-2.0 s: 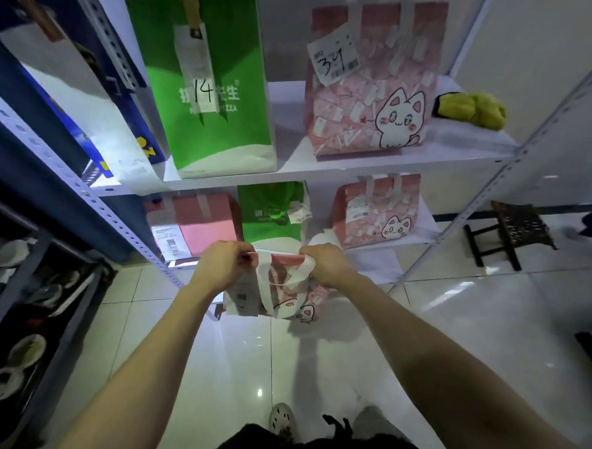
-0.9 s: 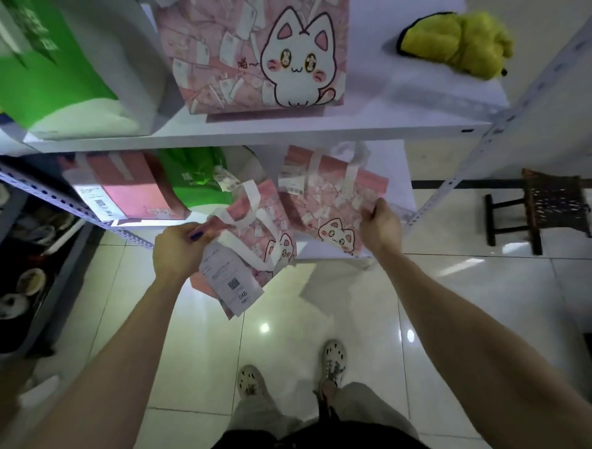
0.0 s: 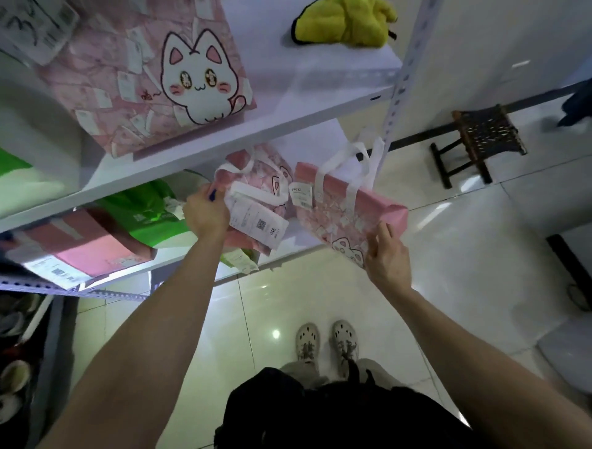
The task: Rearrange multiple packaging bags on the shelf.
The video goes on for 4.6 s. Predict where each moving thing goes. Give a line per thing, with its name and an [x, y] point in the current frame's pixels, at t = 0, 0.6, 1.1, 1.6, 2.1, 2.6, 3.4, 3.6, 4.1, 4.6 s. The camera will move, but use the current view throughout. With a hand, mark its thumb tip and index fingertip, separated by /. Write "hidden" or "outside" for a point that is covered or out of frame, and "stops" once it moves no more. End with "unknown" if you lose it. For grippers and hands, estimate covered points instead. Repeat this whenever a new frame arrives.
pink cat bag with long receipt: [254, 196] [268, 183] stops
pink cat bag with small label: [347, 213] [331, 235] [329, 281] [250, 350] [145, 354] [165, 304] [163, 278] [160, 279] [171, 279] [171, 279]
left hand: [218, 185]/[222, 198] [237, 177]/[233, 181] [240, 243]/[233, 231] [226, 358]/[213, 344] [135, 368]/[137, 364] [148, 314]/[146, 309] [173, 291]/[143, 277] [170, 296]/[149, 285] [170, 342]/[164, 320] [161, 343]/[159, 315]
right hand: [375, 238]/[376, 239] [374, 258]/[370, 254] [375, 293]/[373, 291] [302, 331]/[298, 330] [208, 331]/[203, 329] [209, 296]/[207, 280] [205, 281]/[196, 267] [206, 282]/[203, 266] [199, 318]/[204, 304] [220, 315]/[232, 301]

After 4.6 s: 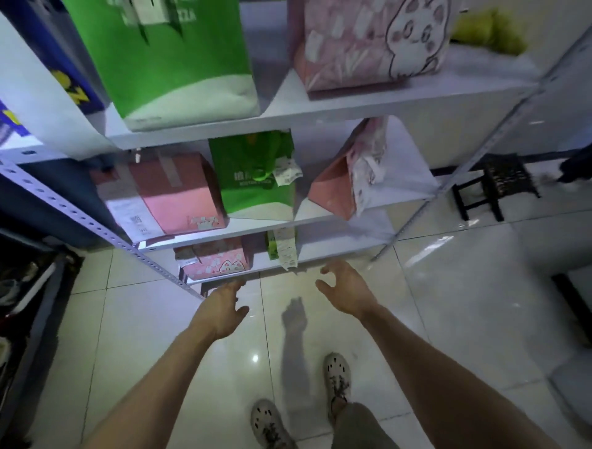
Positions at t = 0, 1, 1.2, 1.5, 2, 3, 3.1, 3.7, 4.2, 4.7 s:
pink cat bag marked 39: [370, 42] [370, 42] [370, 42] [370, 42] [370, 42] [408, 2] [403, 3] [367, 14] outside outside
green pizza bag marked 14: [171, 60] [171, 60] [171, 60] [171, 60] [171, 60] [171, 60] [171, 60] [171, 60] [171, 60] [156, 15]
left hand: [249, 306]/[244, 279] [338, 156]/[335, 156] [330, 148]/[321, 144] [328, 158]/[325, 153] [337, 195]/[336, 176] [361, 95]/[328, 38] [353, 95]/[322, 42] [330, 86]/[301, 79] [306, 90]/[269, 69] [179, 117]/[100, 69]
right hand: [318, 283]/[324, 273] [413, 180]/[412, 162] [410, 168]/[411, 153] [410, 173]/[408, 159] [406, 160]/[402, 150] [436, 67]/[463, 35] [435, 70]/[463, 35] [408, 82]/[424, 65] [420, 37]/[454, 10] [227, 95]/[262, 51]

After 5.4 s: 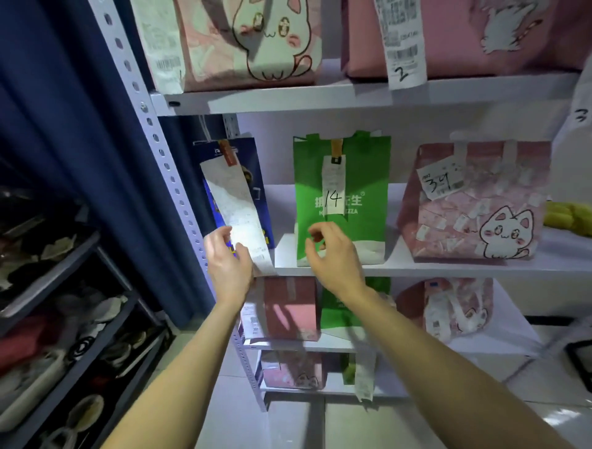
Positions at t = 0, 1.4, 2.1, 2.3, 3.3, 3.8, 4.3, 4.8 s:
pink cat bag marked 39: [479, 202] [479, 202] [479, 202] [479, 202] [479, 202] [461, 204] [456, 211] [456, 211]
left hand: [237, 246]/[232, 230] [229, 277]/[219, 235] [298, 278]/[294, 251] [310, 278]/[300, 239] [396, 264]/[390, 242] [446, 274]/[418, 233] [427, 289]/[413, 253] [335, 375]/[323, 350]
right hand: [310, 240]/[311, 232] [270, 267]/[267, 239] [374, 279]/[377, 270] [369, 264]/[390, 235] [498, 248]/[516, 244] [509, 258]/[530, 246] [528, 273]/[541, 262] [389, 364]/[385, 349]

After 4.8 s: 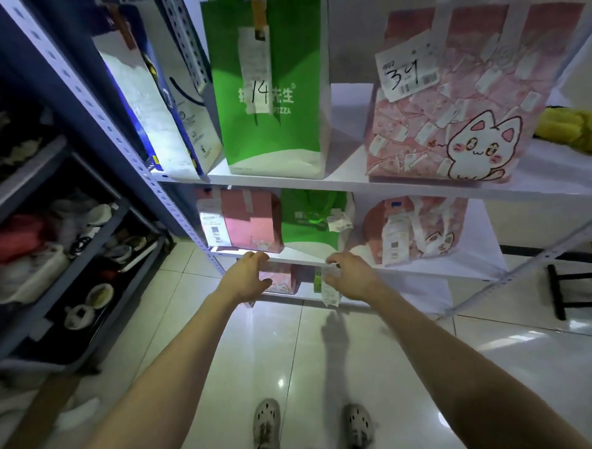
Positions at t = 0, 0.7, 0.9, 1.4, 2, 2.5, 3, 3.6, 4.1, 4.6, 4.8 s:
pink cat bag with long receipt: [416, 230] [416, 230] [416, 230] [416, 230] [416, 230] [417, 228] [419, 245] [359, 270] [358, 276] [339, 309] [308, 321]
plain pink bag with receipt 366: [239, 218] [239, 218] [232, 216] [226, 243] [360, 302] [447, 308] [458, 310] [420, 258] [406, 237] [429, 234] [429, 234]
left hand: [271, 281]/[266, 259] [203, 262]/[205, 246] [196, 257]/[199, 242] [188, 264]/[191, 253] [309, 260]/[314, 249] [401, 223]/[386, 208] [399, 235]/[395, 235] [331, 266]/[325, 273] [333, 270]/[325, 275] [306, 287]/[301, 288] [271, 294]/[272, 294]
right hand: [324, 276]/[327, 263] [245, 234]/[253, 215] [246, 216]/[253, 204] [238, 235]/[237, 234] [392, 308]/[389, 305] [498, 310]/[489, 309] [524, 315]/[513, 314] [472, 241]/[455, 236] [456, 229]/[440, 211] [385, 297]/[391, 282] [344, 324]/[346, 325]

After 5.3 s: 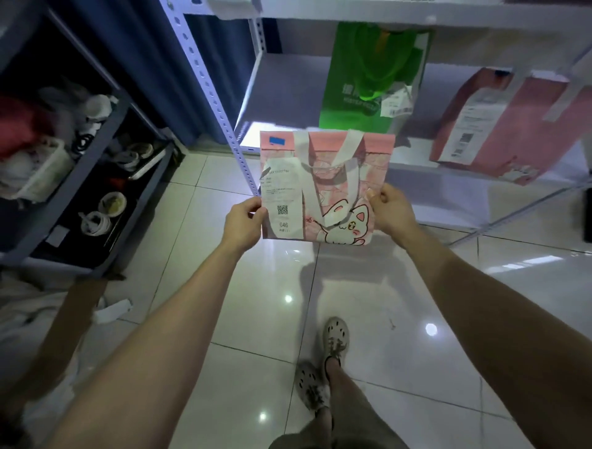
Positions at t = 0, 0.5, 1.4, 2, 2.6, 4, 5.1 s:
pink cat bag with long receipt: [322, 190] [284, 158] [273, 161] [264, 99] [288, 102] [280, 100] [280, 100]
green pizza bag with crumpled label: [372, 81] [372, 81] [372, 81] [372, 81] [372, 81] [372, 81] [402, 94]
left hand: [262, 212]/[272, 211] [231, 177]/[239, 185] [224, 167]/[230, 173] [221, 138]/[231, 127] [248, 147]/[252, 118] [281, 180]/[280, 156] [362, 121]/[351, 108]
right hand: [368, 190]/[363, 189] [325, 172]/[323, 152] [322, 198]/[317, 187] [315, 128]/[303, 117] [327, 132]/[322, 123] [335, 173]/[346, 160] [403, 136]/[408, 131]

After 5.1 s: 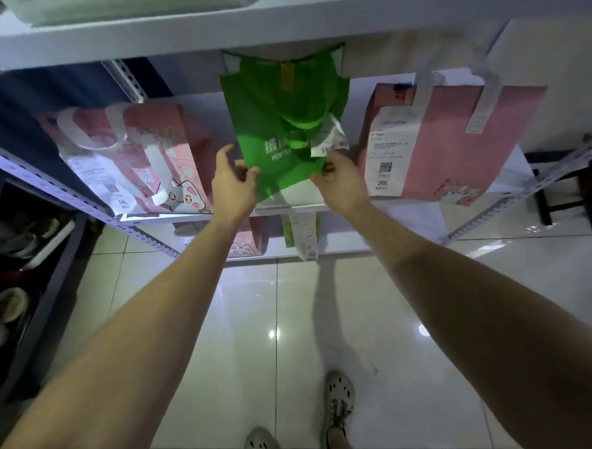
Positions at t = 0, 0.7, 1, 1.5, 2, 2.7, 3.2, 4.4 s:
green pizza bag with crumpled label: [287, 131] [323, 336] [359, 291] [367, 243] [365, 253] stops
narrow light green bag with long receipt: [302, 233] [302, 233] [302, 233] [302, 233] [302, 233] [301, 250] [287, 243] [290, 155]
left hand: [255, 168]/[240, 154] [286, 314]/[288, 310] [320, 286]/[323, 283] [339, 226]/[342, 221] [330, 239]/[329, 235] [281, 256]/[282, 259] [256, 261]/[257, 253] [269, 209]/[263, 196]
right hand: [313, 176]/[318, 167] [366, 327]/[357, 308] [389, 296]/[380, 282] [389, 241]/[386, 226] [379, 246]/[393, 241] [310, 257]/[312, 260] [311, 260]/[308, 254] [322, 206]/[329, 191]

